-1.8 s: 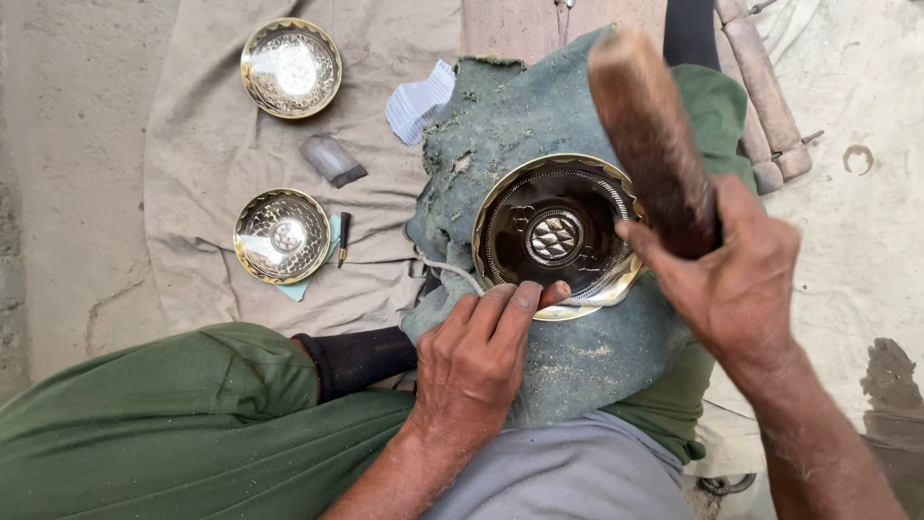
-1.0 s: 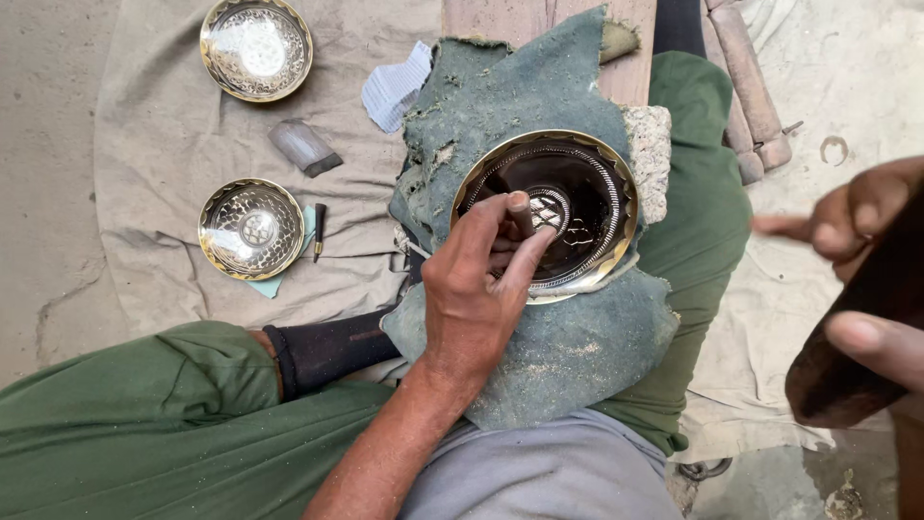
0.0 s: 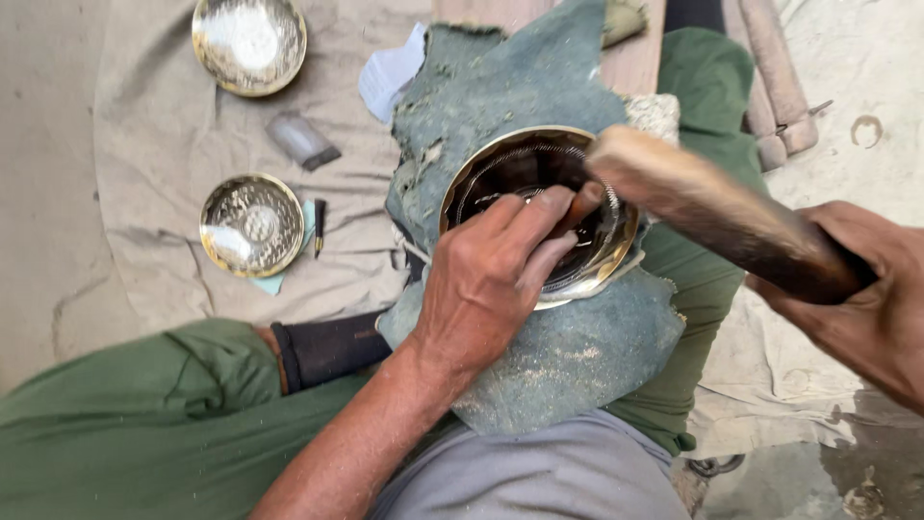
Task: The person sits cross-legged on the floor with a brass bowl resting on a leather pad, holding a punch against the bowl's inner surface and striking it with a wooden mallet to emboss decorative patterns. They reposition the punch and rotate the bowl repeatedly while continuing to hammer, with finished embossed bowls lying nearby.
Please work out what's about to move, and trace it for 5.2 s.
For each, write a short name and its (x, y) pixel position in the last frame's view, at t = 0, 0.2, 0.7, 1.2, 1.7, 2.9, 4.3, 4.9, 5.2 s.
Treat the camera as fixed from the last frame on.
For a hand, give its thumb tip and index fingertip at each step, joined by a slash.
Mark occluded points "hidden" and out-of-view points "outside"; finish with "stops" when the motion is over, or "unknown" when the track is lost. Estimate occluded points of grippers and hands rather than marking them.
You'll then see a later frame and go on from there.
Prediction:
rust-brown metal punch: (580, 207) (604, 217) (635, 271) (545, 203) (541, 207) (606, 223) (496, 213) (595, 210) (605, 226)
wooden mallet stick: (726, 215) (737, 243) (819, 354) (828, 277) (803, 117) (729, 266) (632, 164) (844, 192) (706, 264)
left hand: (572, 243)/(573, 191) (581, 250)/(602, 199) (606, 271)/(636, 260) (556, 234)/(539, 181) (547, 235)/(529, 193) (573, 239)/(609, 199) (527, 228)/(496, 201) (567, 241)/(582, 190) (571, 250)/(600, 210)
right hand: (758, 283)/(779, 259) (752, 309)/(779, 308) (692, 361)/(716, 362) (720, 341)/(760, 292) (782, 229)/(788, 191) (704, 323)/(736, 299) (770, 188)/(753, 115) (712, 285)/(747, 253) (705, 323)/(732, 308)

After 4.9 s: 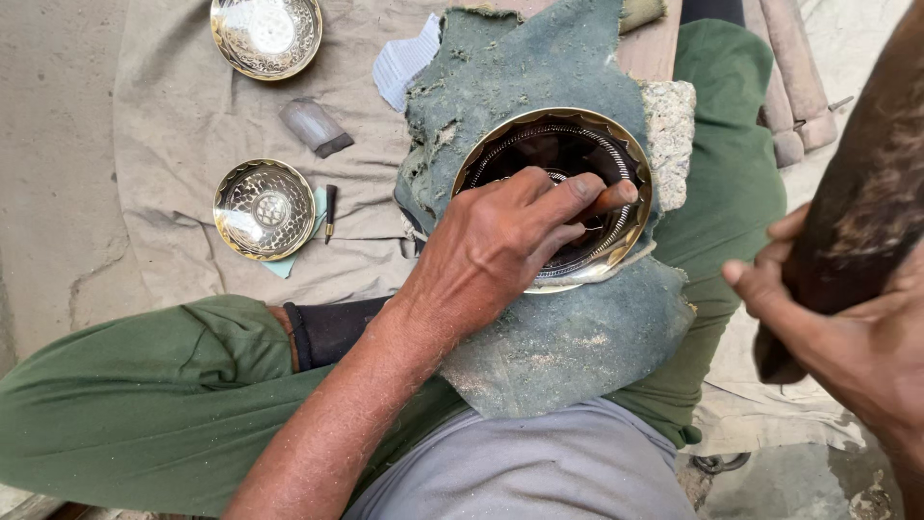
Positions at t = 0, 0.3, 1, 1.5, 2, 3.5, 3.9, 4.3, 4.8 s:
rust-brown metal punch: (606, 201) (615, 218) (581, 196) (559, 197) (626, 225) (513, 200) (525, 200) (546, 185) (590, 194)
wooden mallet stick: (861, 188) (717, 261) (812, 319) (882, 199) (735, 280) (675, 94) (714, 112) (841, 126) (787, 183)
left hand: (576, 232)/(593, 180) (581, 241)/(611, 201) (573, 231)/(583, 177) (562, 229)/(552, 179) (582, 244)/(613, 213) (533, 228)/(505, 198) (547, 225)/(532, 176) (554, 219)/(541, 163) (574, 224)/(581, 174)
right hand: (722, 281)/(759, 249) (714, 320)/(742, 306) (729, 347)/(755, 326) (770, 273)/(775, 264) (731, 354)/(749, 344) (745, 174)/(726, 117) (780, 197)/(791, 149) (755, 262)/(788, 255) (758, 287)/(792, 276)

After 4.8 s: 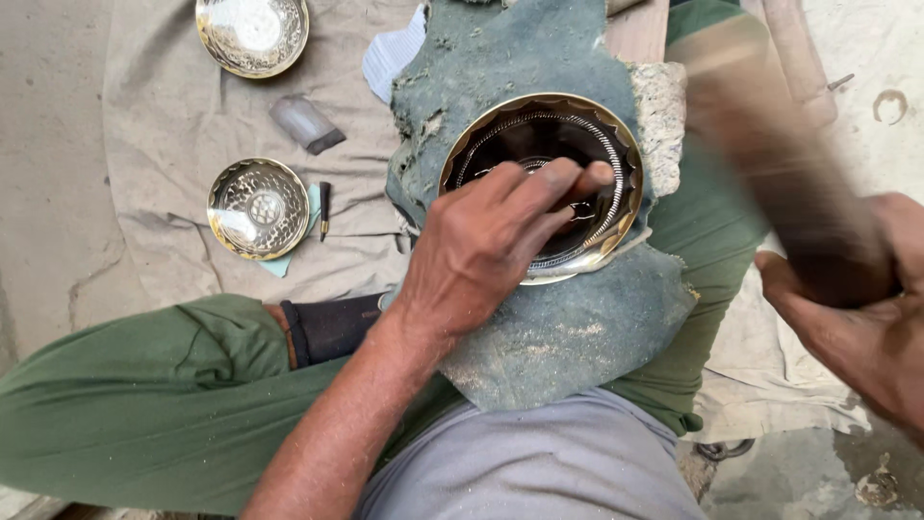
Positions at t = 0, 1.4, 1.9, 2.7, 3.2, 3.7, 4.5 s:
dark brass bowl with gold rim: (541, 188) (545, 204) (550, 206) (551, 193) stops
rust-brown metal punch: (585, 183) (561, 290) (541, 273) (520, 199) (522, 204) (567, 187) (645, 231)
wooden mallet stick: (788, 166) (648, 121) (639, 130) (893, 248) (651, 102) (735, 190) (836, 302)
left hand: (569, 215)/(575, 163) (515, 318)/(534, 270) (514, 297)/(517, 259) (550, 218)/(521, 175) (553, 217)/(519, 185) (573, 216)/(557, 159) (606, 236)/(645, 220)
right hand: (760, 273)/(795, 261) (637, 192)/(676, 184) (646, 187)/(680, 180) (759, 256)/(805, 183) (760, 202)/(762, 160) (786, 243)/(813, 215) (716, 341)/(745, 332)

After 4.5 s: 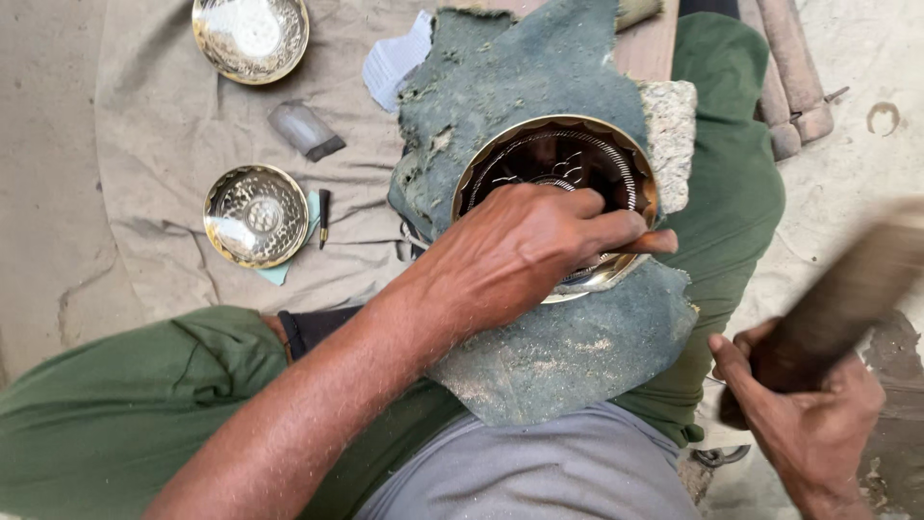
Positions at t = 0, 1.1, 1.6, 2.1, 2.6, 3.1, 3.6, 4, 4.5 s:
rust-brown metal punch: (647, 243) (548, 193) (533, 200) (594, 205) (625, 236) (566, 189) (510, 201) (583, 193) (615, 204)
wooden mallet stick: (830, 311) (735, 116) (825, 92) (831, 289) (713, 281) (740, 159) (727, 66) (895, 190) (764, 222)
left hand: (608, 246)/(646, 231) (558, 223)/(542, 174) (547, 226)/(523, 184) (570, 226)/(601, 183) (595, 235)/(631, 212) (561, 223)/(564, 170) (531, 218)/(502, 185) (569, 224)/(579, 169) (581, 230)/(611, 186)
right hand: (712, 347)/(741, 339) (771, 213)/(789, 138) (772, 210)/(780, 128) (741, 300)/(806, 214) (700, 335)/(741, 297) (769, 258)/(789, 232) (755, 168)/(742, 99) (761, 207)/(792, 141) (721, 320)/(756, 305)

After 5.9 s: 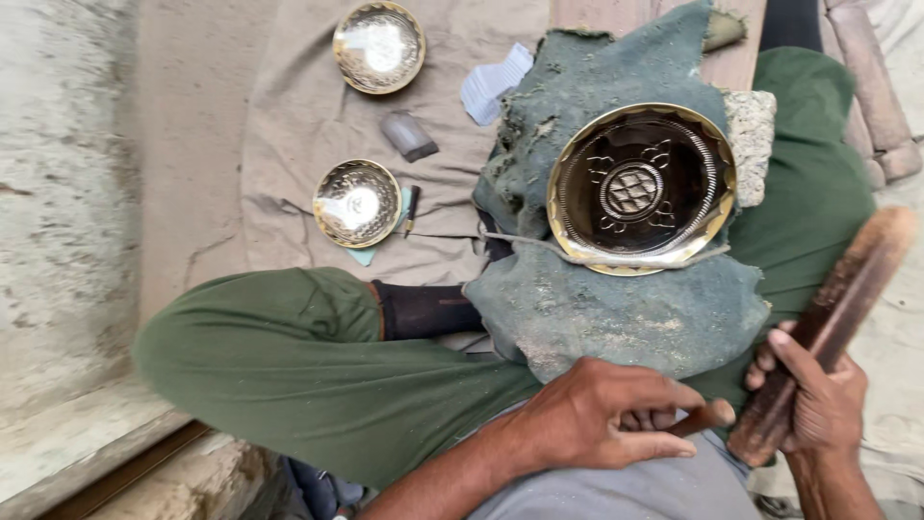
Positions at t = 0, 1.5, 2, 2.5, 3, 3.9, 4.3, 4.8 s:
rust-brown metal punch: (697, 420) (642, 232) (627, 214) (690, 250) (703, 266) (614, 214) (589, 222) (621, 216)
wooden mallet stick: (823, 335) outside outside outside (866, 362) (908, 157) (737, 132) outside
left hand: (683, 454)/(691, 411) (636, 264)/(643, 206) (630, 251)/(623, 196) (647, 260)/(692, 229) (654, 274)/(694, 253) (610, 245)/(602, 196) (600, 247)/(582, 208) (623, 241)/(620, 189)
right hand: (777, 337)/(783, 338) (868, 400)/outside (845, 313)/(878, 280) (829, 344)/(863, 327) (798, 371)/(814, 359) (837, 246)/(825, 211) (823, 228)/(817, 156) (858, 257)/(867, 206)

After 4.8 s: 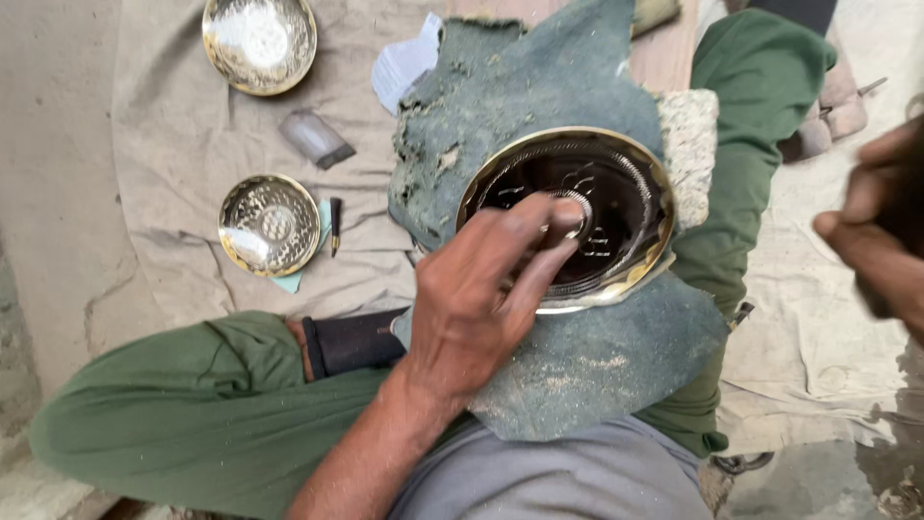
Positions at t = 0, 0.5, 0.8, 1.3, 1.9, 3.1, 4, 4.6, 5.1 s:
rust-brown metal punch: (559, 224) (589, 221) (620, 223) (594, 195) (629, 199) (655, 250) (593, 189) (552, 197) (527, 205)
wooden mallet stick: (898, 217) (750, 221) (901, 274) (863, 197) outside (791, 313) (871, 184) (751, 128) (764, 73)
left hand: (565, 249)/(555, 196) (577, 246)/(582, 191) (588, 249)/(610, 201) (599, 231)/(591, 168) (610, 240)/(615, 177) (616, 246)/(667, 225) (563, 225)/(583, 165) (549, 235)/(540, 173) (539, 240)/(511, 194)
right hand: (805, 224)/(813, 171) (821, 259)/(836, 231) (835, 278)/(843, 268) (804, 280)/(839, 242) (854, 271)/(867, 228) (740, 357)/(759, 342) (753, 259)/(761, 212) (781, 204)/(774, 177) (792, 188)/(771, 167)

